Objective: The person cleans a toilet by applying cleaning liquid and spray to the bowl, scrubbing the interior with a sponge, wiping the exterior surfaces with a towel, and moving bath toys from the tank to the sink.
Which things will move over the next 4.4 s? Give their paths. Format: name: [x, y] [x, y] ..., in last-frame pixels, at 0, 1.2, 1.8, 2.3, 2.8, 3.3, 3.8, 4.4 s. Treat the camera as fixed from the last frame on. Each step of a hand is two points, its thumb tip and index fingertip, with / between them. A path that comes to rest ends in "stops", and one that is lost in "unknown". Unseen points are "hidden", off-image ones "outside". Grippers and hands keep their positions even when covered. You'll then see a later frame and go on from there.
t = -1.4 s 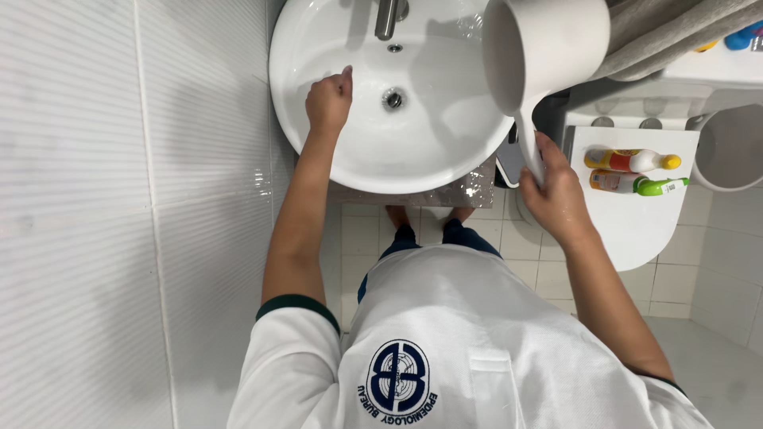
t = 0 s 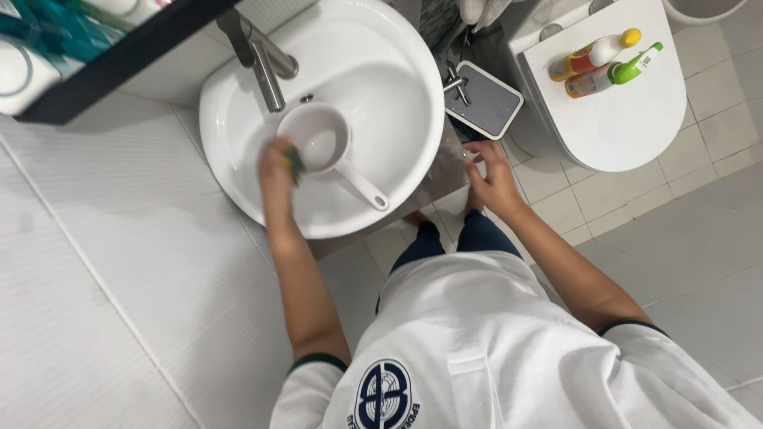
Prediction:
spray bottle with green trigger: [606, 77] [606, 77] [606, 77] [616, 96] [556, 99] [430, 144] [441, 150] [441, 150]
yellow and orange toilet cleaner bottle: [591, 56] [591, 56] [591, 56] [619, 62] [506, 155] [485, 191] [536, 165] [597, 158]
left hand: [278, 140]/[290, 139] [556, 150]/[541, 162] [619, 84]/[612, 43] [638, 70]/[632, 42] [531, 163]/[507, 140] [506, 201]/[482, 185] [570, 186]/[546, 148] [627, 79]/[608, 98]
right hand: [464, 163]/[463, 147] [634, 144]/[637, 134] [603, 114]/[644, 92] [611, 92]/[622, 88] [560, 111]/[555, 82] [444, 160]/[427, 139] [551, 190]/[534, 166] [604, 170]/[598, 136]

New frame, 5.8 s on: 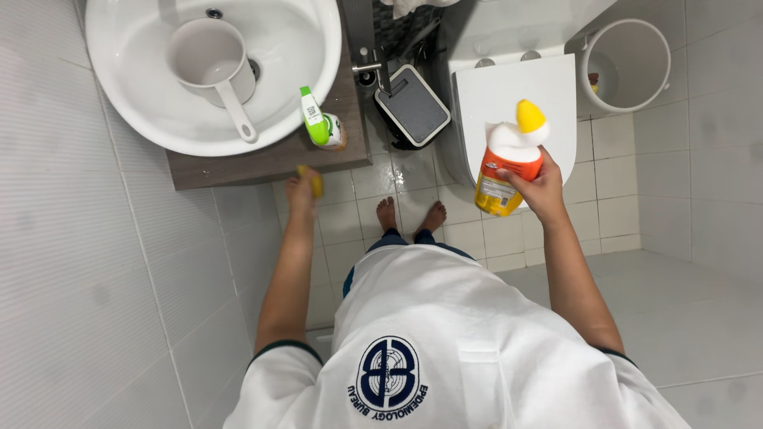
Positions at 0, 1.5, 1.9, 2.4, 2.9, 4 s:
yellow and green sponge: [310, 180] [327, 137] stops
yellow and orange toilet cleaner bottle: [508, 167] [610, 206] [650, 150] [678, 155] [634, 174] [595, 110]
left hand: [311, 166]/[298, 172] [683, 146]/[659, 149] [689, 160]/[685, 114] [685, 179]/[695, 123] [640, 186]/[638, 169] [649, 163]/[660, 155]
right hand: [497, 171]/[512, 150] [600, 208]/[609, 187] [608, 187]/[641, 156] [735, 116]/[736, 121] [690, 123]/[696, 135] [623, 202]/[631, 199]

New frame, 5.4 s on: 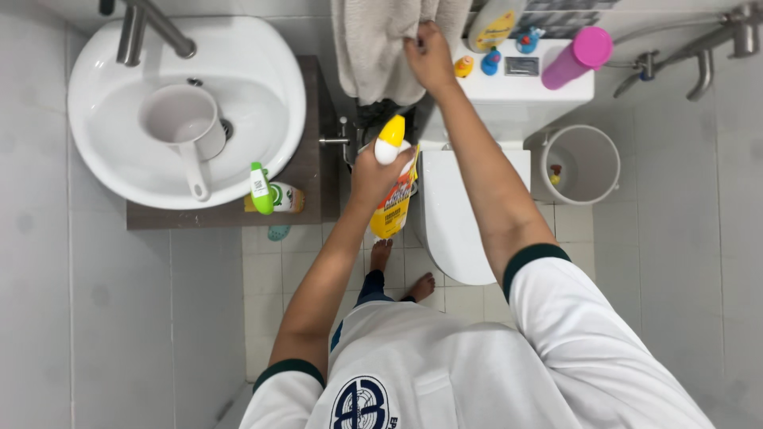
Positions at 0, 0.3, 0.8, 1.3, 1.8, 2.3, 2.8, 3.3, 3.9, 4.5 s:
yellow and orange toilet cleaner bottle: [392, 185] [388, 176] [411, 189] [412, 210] [376, 196] [335, 142] [374, 175] [367, 191] [374, 207] [382, 195]
beige terry towel: [393, 48] [418, 70] [436, 81] [448, 81] [432, 110] [433, 104] [434, 93] [426, 100] [429, 76] [407, 80]
left hand: [411, 151]/[397, 144] [409, 134]/[392, 123] [451, 144]/[437, 132] [437, 172]/[448, 155] [430, 173]/[433, 149] [422, 164]/[425, 153] [429, 159]/[435, 129] [430, 169]/[425, 156] [416, 168]/[409, 157] [434, 186]/[418, 171]
right hand: [405, 40]/[413, 36] [425, 98]/[413, 87] [431, 101]/[432, 95] [471, 77]/[464, 53] [442, 171]/[422, 115] [441, 187]/[424, 159] [440, 149]/[447, 129] [446, 139]/[438, 118] [444, 127]/[445, 71] [419, 195]/[430, 165]

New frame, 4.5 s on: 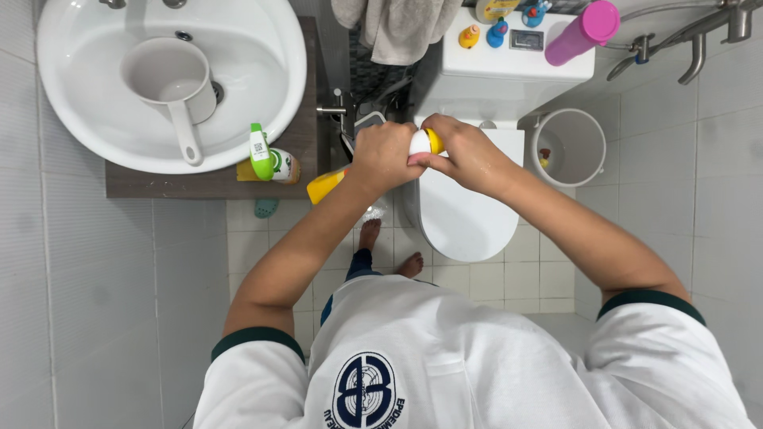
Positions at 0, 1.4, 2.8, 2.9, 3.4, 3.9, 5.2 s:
yellow and orange toilet cleaner bottle: [370, 167] [429, 153] [457, 242] [455, 246] [486, 177] [510, 227] [499, 196]
left hand: [425, 160]/[409, 144] [462, 179]/[463, 138] [490, 252]/[496, 224] [493, 250]/[499, 226] [504, 175]/[494, 138] [507, 164]/[541, 165] [426, 52]/[413, 14]
right hand: [409, 167]/[422, 136] [494, 173]/[484, 154] [506, 147]/[518, 157] [512, 146]/[518, 157] [463, 214]/[508, 138] [522, 270]/[491, 190] [484, 213]/[491, 187]

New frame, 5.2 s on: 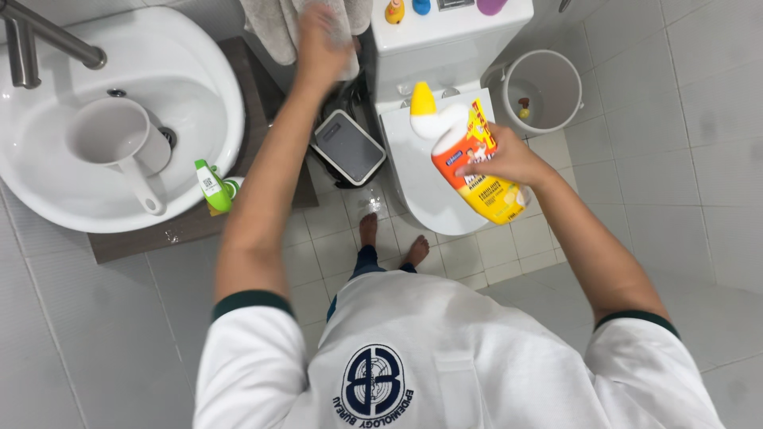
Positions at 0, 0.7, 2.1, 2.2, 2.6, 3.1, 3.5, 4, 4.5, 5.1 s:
yellow and orange toilet cleaner bottle: [469, 160] [467, 147] [468, 101] [469, 102] [469, 100] [493, 103] [477, 89] [474, 78] [455, 81] [458, 71]
beige terry towel: [324, 33] [373, 65] [337, 58] [337, 55] [342, 45] [320, 29] [321, 18] [341, 37] [328, 33] [328, 22]
left hand: [357, 42]/[332, 10] [368, 68]/[387, 76] [347, 48]/[353, 49] [355, 47]/[361, 47] [378, 41]/[384, 39] [331, 27]/[335, 24] [343, 84]/[355, 52] [358, 101]/[370, 37] [358, 101]/[363, 38] [369, 97]/[377, 59]
right hand: [459, 180]/[460, 153] [457, 155]/[453, 122] [426, 137]/[447, 72] [427, 138]/[451, 73] [437, 126]/[456, 59] [475, 126]/[481, 85] [460, 116]/[476, 38] [457, 109]/[459, 30] [436, 119]/[444, 31] [436, 116]/[441, 37]

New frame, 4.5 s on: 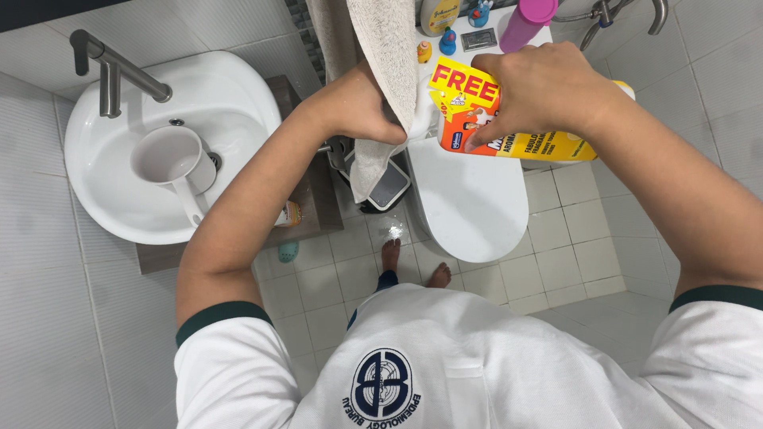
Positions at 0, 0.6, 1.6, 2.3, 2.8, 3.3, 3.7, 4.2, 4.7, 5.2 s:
yellow and orange toilet cleaner bottle: [495, 123] [499, 114] [481, 137] [466, 149] [463, 134] [458, 177] [423, 194] [413, 184] [433, 198] [484, 222]
beige terry towel: [384, 77] [388, 70] [410, 51] [405, 69] [375, 80] [385, 86] stops
left hand: [401, 135]/[411, 79] [412, 133]/[422, 98] [441, 47]/[438, 50] [445, 60]/[438, 57] [332, 8]/outside [476, 186]/[466, 156] [476, 199]/[460, 168] [464, 189]/[445, 157] [489, 209]/[474, 188] [519, 232]/[497, 199]
right hand: [475, 157]/[486, 76] [475, 154]/[485, 82] [451, 146]/[480, 103] [439, 162]/[475, 109] [446, 162]/[479, 112] [449, 214]/[449, 166] [627, 155]/[535, 127] [484, 246]/[488, 247] [534, 177]/[510, 194] [528, 181]/[523, 197]

